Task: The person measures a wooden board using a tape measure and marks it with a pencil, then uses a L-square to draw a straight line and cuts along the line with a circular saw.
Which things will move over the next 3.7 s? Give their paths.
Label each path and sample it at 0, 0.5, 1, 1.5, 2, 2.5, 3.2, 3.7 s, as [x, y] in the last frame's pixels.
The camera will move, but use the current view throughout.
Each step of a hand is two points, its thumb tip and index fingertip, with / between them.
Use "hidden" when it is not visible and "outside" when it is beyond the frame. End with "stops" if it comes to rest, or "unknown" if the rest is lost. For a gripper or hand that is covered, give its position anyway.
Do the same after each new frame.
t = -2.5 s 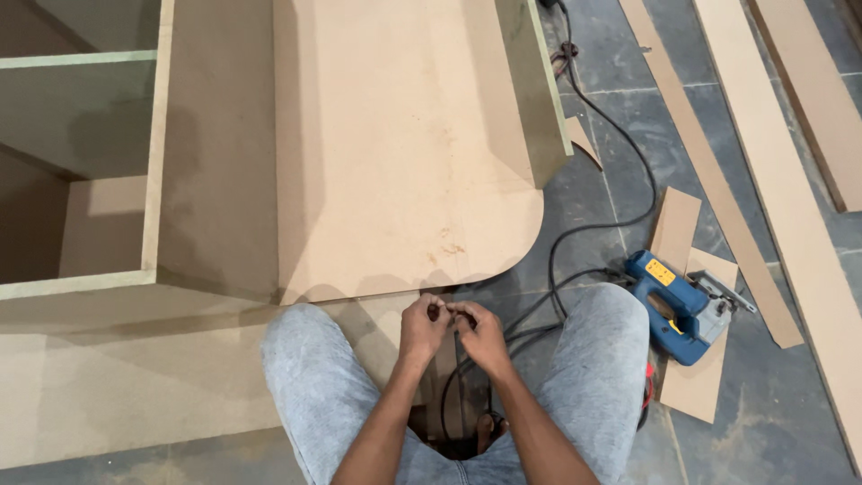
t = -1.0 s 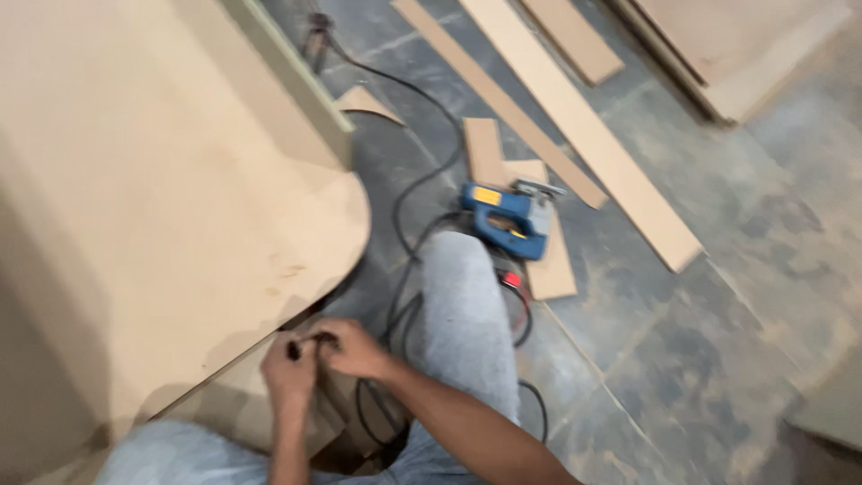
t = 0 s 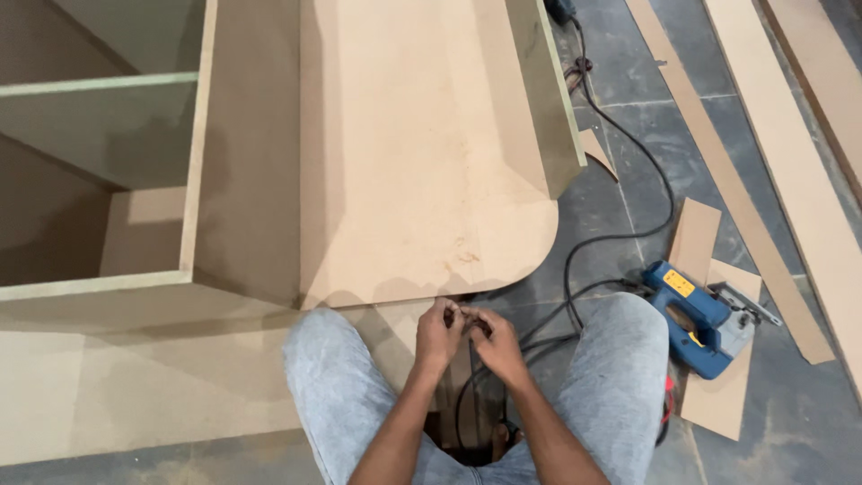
right hand: [475, 329]/[463, 309] [469, 331]/[457, 312] [473, 334]/[461, 314] [469, 330]/[461, 310] [471, 318]/[473, 294] [493, 308]/[492, 328] [498, 320]/[499, 317] [493, 326]/[493, 326]

